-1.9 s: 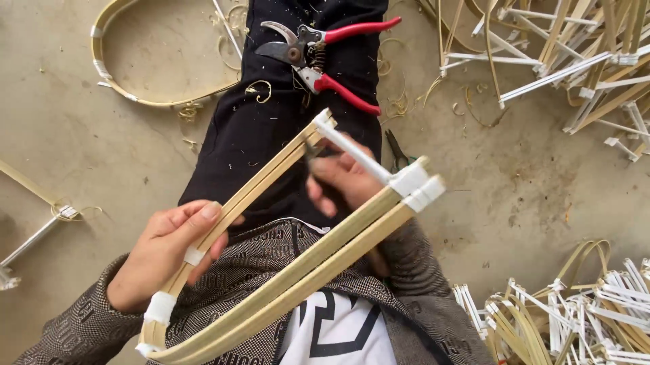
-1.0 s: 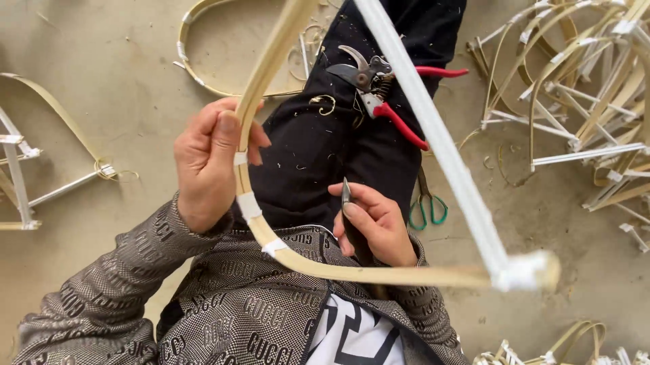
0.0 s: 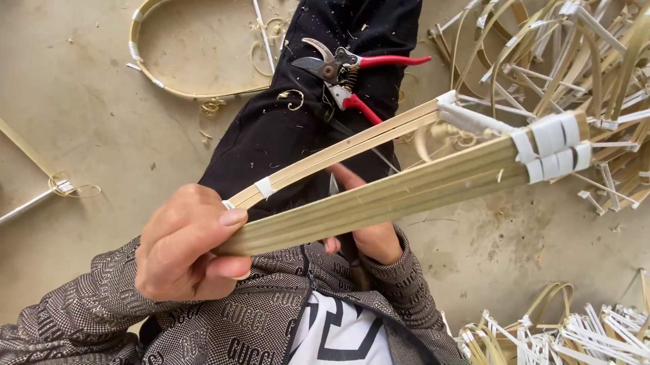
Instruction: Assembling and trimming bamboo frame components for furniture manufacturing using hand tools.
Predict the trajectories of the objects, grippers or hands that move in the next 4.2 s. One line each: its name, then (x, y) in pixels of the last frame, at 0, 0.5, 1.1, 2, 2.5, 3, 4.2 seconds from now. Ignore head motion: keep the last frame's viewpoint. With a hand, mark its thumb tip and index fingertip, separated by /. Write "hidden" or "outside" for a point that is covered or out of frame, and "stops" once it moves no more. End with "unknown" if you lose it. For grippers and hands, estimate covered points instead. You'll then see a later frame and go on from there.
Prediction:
U-shaped bamboo frame with white crossbar: (391, 177) (306, 147) (317, 140) (321, 170) (343, 233) (399, 240) (373, 252)
knife with wooden handle: (347, 238) (335, 246) (333, 232) (314, 235) (304, 236) (298, 253) (311, 246)
left hand: (250, 268)/(227, 215) (289, 132)/(303, 106) (264, 107)/(248, 103) (280, 170)/(303, 159) (253, 195)/(277, 191) (277, 171)/(298, 170) (244, 204)/(269, 203)
right hand: (332, 201)/(321, 165) (310, 190)/(298, 180) (317, 180)/(305, 153) (292, 221)/(280, 201) (292, 221)/(282, 204) (290, 230)/(284, 192) (304, 228)/(297, 188)

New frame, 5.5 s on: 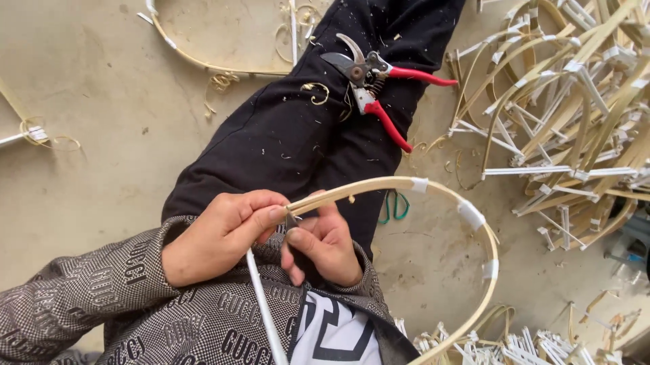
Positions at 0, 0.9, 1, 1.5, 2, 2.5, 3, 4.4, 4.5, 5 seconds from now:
U-shaped bamboo frame with white crossbar: (371, 269) (331, 279) (326, 279) (312, 274) (346, 264) (368, 264) (291, 253) (201, 136) (198, 134) (319, 113)
knife with wooden handle: (303, 253) (316, 252) (318, 255) (333, 239) (336, 245) (320, 240) (300, 232) hidden hidden (284, 163)
left hand: (279, 212)/(293, 216) (239, 227)/(256, 234) (238, 226)/(255, 233) (220, 238)/(237, 243) (247, 215)/(263, 222) (262, 203)/(284, 199) (265, 214)/(289, 206) (235, 208)/(254, 217) (231, 195)/(254, 204) (139, 75)/(159, 71)
right hand: (297, 232)/(297, 194) (307, 233)/(299, 215) (319, 228)/(306, 209) (321, 225)/(319, 206) (341, 210)/(340, 176) (309, 226)/(300, 198) (301, 214)/(290, 196) (305, 201)/(316, 168) (306, 184)/(321, 150) (285, 178)/(295, 127)

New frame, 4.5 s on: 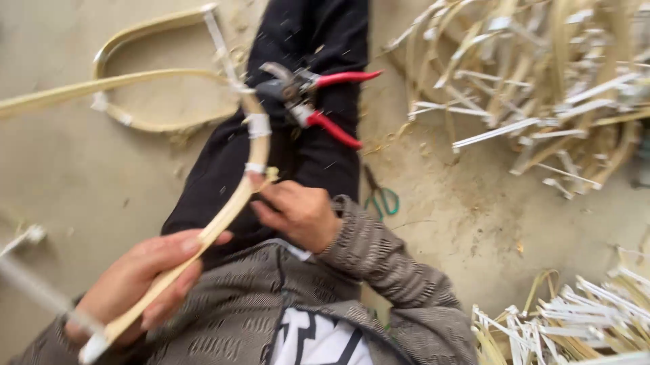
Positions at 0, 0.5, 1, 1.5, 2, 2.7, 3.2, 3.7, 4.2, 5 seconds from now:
U-shaped bamboo frame with white crossbar: (142, 198) (233, 141) (342, 73) hidden hidden hidden hidden hidden hidden hidden
U-shaped bamboo frame with white crossbar: (162, 69) (162, 69) (162, 69) (111, 67) outside (55, 137) (153, 266) (196, 166) (214, 265) (194, 274)
knife with wooden handle: hidden (234, 196) (279, 222) stops
red-handled pruning shears: (305, 97) (305, 97) (305, 97) (305, 97) (305, 97) (337, 103) (423, 108) (328, 144) (288, 150) (320, 171)
left hand: (191, 241)/(222, 242) (109, 164)/(127, 153) (132, 145)/(123, 126) (166, 128)/(171, 120) (26, 104)/(28, 71) outside (209, 160)/(226, 134) (96, 99)/(97, 41) (271, 189)/(272, 134) (260, 174)/(274, 153)
right hand: (258, 207)/(253, 172) (229, 209)/(231, 160) (392, 138)/(395, 102) (363, 148)/(361, 123) (266, 187)/(259, 156) (312, 126)/(331, 83) (357, 118)/(384, 71) (302, 180)/(301, 123) (269, 174)/(260, 156) (326, 183)/(320, 138)

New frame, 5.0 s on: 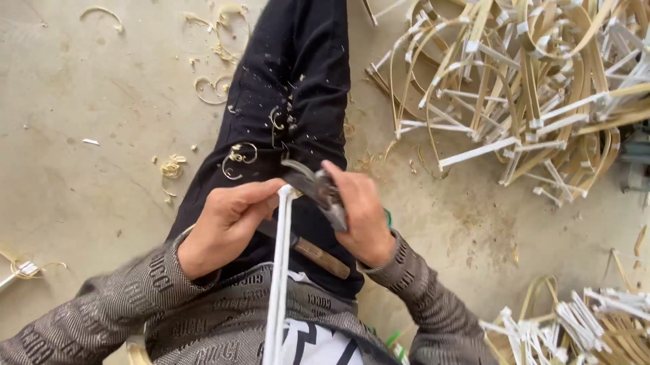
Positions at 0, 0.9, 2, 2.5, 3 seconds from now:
U-shaped bamboo frame with white crossbar: (223, 294) (216, 301) (291, 147) (334, 139) (210, 100)
red-handled pruning shears: (327, 195) (310, 205) (326, 155) stops
left hand: (273, 200)/(285, 180) (265, 210)/(278, 186) (216, 174)/(204, 88) (303, 174)/(321, 95) (204, 82)/(214, 71)
right hand: (333, 206)/(326, 164) (301, 212)/(303, 187) (332, 171)/(323, 150) (342, 172)/(329, 154) (277, 217)/(300, 148)

